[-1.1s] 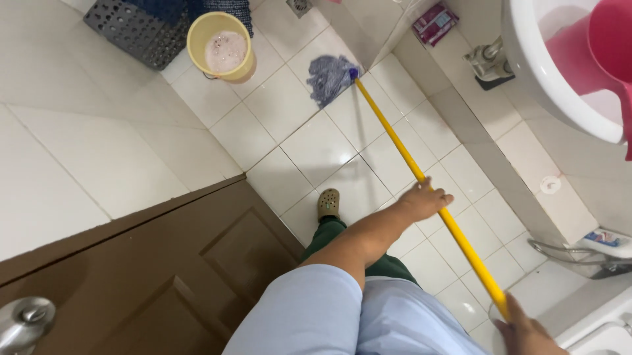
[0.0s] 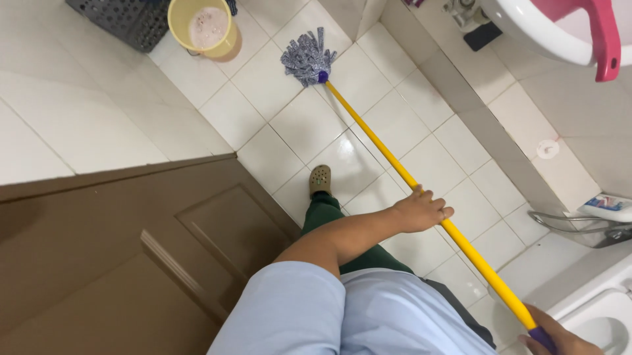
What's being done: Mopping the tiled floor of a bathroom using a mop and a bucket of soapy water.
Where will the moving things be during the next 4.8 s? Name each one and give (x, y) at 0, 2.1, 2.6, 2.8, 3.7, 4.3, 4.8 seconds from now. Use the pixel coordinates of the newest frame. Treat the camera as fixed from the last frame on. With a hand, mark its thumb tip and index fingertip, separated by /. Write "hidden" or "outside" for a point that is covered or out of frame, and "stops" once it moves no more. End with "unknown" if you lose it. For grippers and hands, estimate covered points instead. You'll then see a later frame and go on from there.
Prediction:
yellow-handled mop with blue cloth head: (395, 164) (317, 110) (310, 75) (268, 53) (279, 85) (291, 56) (298, 21)
left hand: (434, 214)/(442, 208) (425, 174)/(420, 157) (377, 112)/(380, 93) (311, 71)/(313, 60) (291, 74)/(281, 94) (316, 64)/(319, 78) (338, 67)/(344, 77)

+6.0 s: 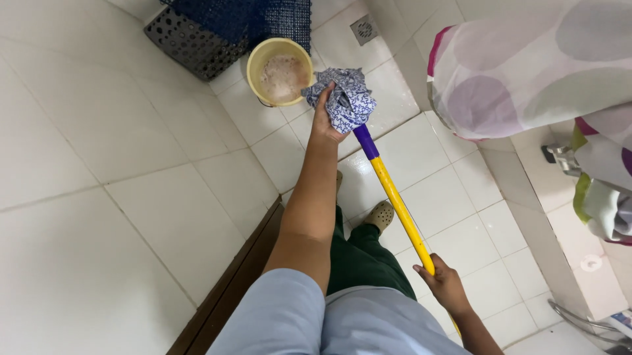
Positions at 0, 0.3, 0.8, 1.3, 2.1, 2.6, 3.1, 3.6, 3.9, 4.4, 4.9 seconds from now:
yellow-handled mop with blue cloth head: (383, 176) (377, 173) (375, 166) (365, 157) (352, 148) (343, 148) (342, 150) (343, 148) (339, 148) stops
left hand: (331, 82)/(346, 80) (333, 80)/(344, 79) (344, 80)/(356, 81) (352, 98)/(358, 96) (339, 86)/(311, 85) (337, 56)/(322, 63) (319, 55)/(328, 64) (312, 59)/(325, 64) (310, 64)/(318, 70) (308, 64)/(307, 53) (305, 65)/(315, 76)
right hand: (415, 268)/(426, 268) (404, 252)/(412, 249) (392, 228)/(396, 220) (378, 90)/(363, 105) (333, 75)/(335, 66) (323, 61)/(343, 51) (326, 61)/(324, 62) (319, 66)/(320, 59) (318, 47)/(324, 42) (324, 59)/(321, 72) (325, 60)/(321, 66)

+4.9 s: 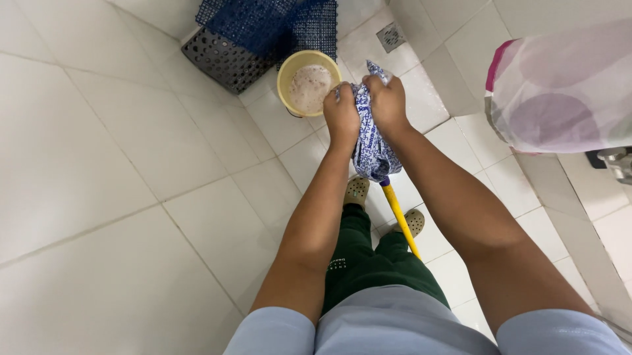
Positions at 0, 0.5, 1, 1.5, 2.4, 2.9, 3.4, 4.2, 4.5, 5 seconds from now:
yellow-handled mop with blue cloth head: (379, 170) (378, 150) (374, 153) (373, 158) (367, 123) (370, 133) (384, 163) (382, 166) (377, 166) (383, 164)
left hand: (347, 84)/(355, 93) (378, 102)/(346, 90) (371, 93)/(364, 86) (365, 97)/(365, 89) (370, 79)/(362, 78) (367, 93)/(368, 86) (352, 77)/(360, 74) (365, 76)/(355, 75) (362, 76)/(363, 76) (359, 76)/(360, 85)
right hand: (368, 79)/(362, 85) (381, 33)/(367, 45) (378, 90)/(385, 96) (380, 87)/(383, 94) (353, 133)/(395, 85) (354, 130)/(384, 99) (361, 147)/(377, 114) (372, 66)/(370, 75) (370, 67)/(366, 82) (377, 66)/(376, 73)

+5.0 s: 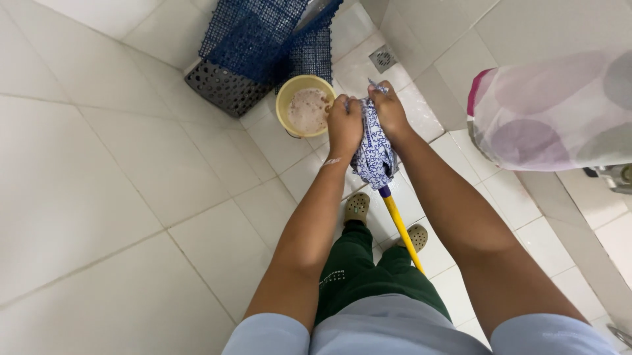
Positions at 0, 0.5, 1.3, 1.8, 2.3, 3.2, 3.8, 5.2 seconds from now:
yellow-handled mop with blue cloth head: (380, 179) (385, 164) (394, 148) (474, 252) (473, 267) outside outside outside
left hand: (354, 97)/(355, 106) (325, 77)/(329, 77) (395, 160)/(419, 168) (420, 175)/(425, 175) (428, 190)/(428, 189) (537, 340)/(540, 320) outside outside
right hand: (371, 88)/(369, 94) (380, 175)/(378, 168) (394, 155)/(398, 153) (457, 216)/(456, 194) outside outside outside outside

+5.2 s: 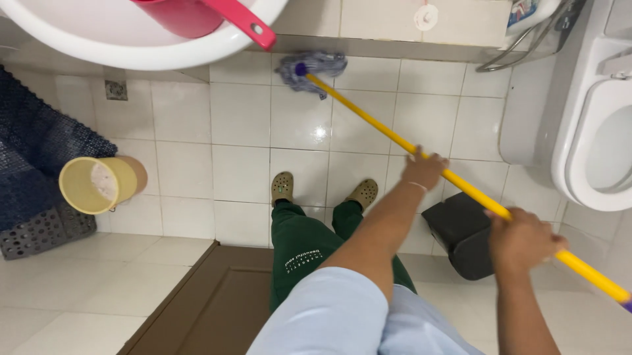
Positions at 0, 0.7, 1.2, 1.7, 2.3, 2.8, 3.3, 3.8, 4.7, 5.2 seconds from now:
yellow-handled mop with blue cloth head: (415, 151) (368, 185) (392, 206) (388, 188) (360, 195) (352, 209) (356, 177) (322, 179) (312, 191) (328, 192)
left hand: (436, 169)/(447, 160) (366, 181)/(372, 174) (395, 224)/(401, 221) (378, 223)/(386, 224) (353, 224)/(361, 225) (333, 243)/(344, 244) (345, 203)/(358, 203) (315, 203)/(326, 202) (317, 219)/(319, 211) (327, 228)/(325, 220)
right hand: (492, 215)/(512, 222) (413, 255)/(421, 241) (412, 308)/(423, 305) (352, 306)/(371, 297) (324, 313)/(344, 299) outside/(289, 349) (295, 336)/(316, 322) (290, 341)/(307, 327) outside/(315, 333) outside/(312, 334)

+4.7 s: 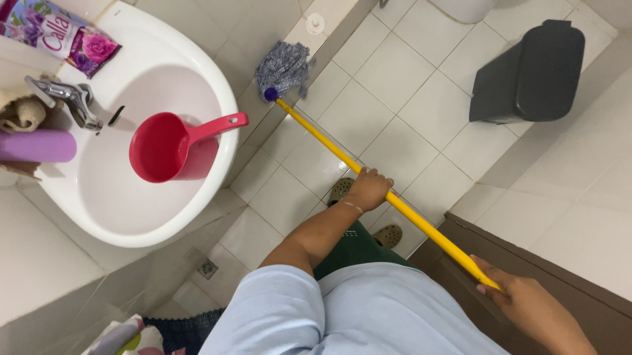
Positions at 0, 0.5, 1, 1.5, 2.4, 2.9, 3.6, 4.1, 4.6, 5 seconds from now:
yellow-handled mop with blue cloth head: (363, 175) (375, 166) (378, 150) (412, 106) (409, 146) (450, 142) (420, 179) (404, 169) (458, 90) (474, 97)
left hand: (390, 191)/(386, 185) (405, 190)/(398, 187) (401, 174)/(395, 170) (430, 133)/(429, 126) (427, 176)/(429, 168) (454, 165)/(459, 163) (380, 175)/(378, 167) (406, 183)/(413, 178) (455, 125)/(461, 118) (468, 131)/(474, 125)
right hand: (479, 287)/(476, 255) (481, 292)/(480, 262) (459, 273)/(461, 242) (465, 254)/(474, 226) (468, 291)/(475, 264) (485, 275)/(499, 251) (506, 206)/(488, 183) (514, 273)/(512, 244) (483, 219)/(497, 197) (480, 226)/(496, 210)

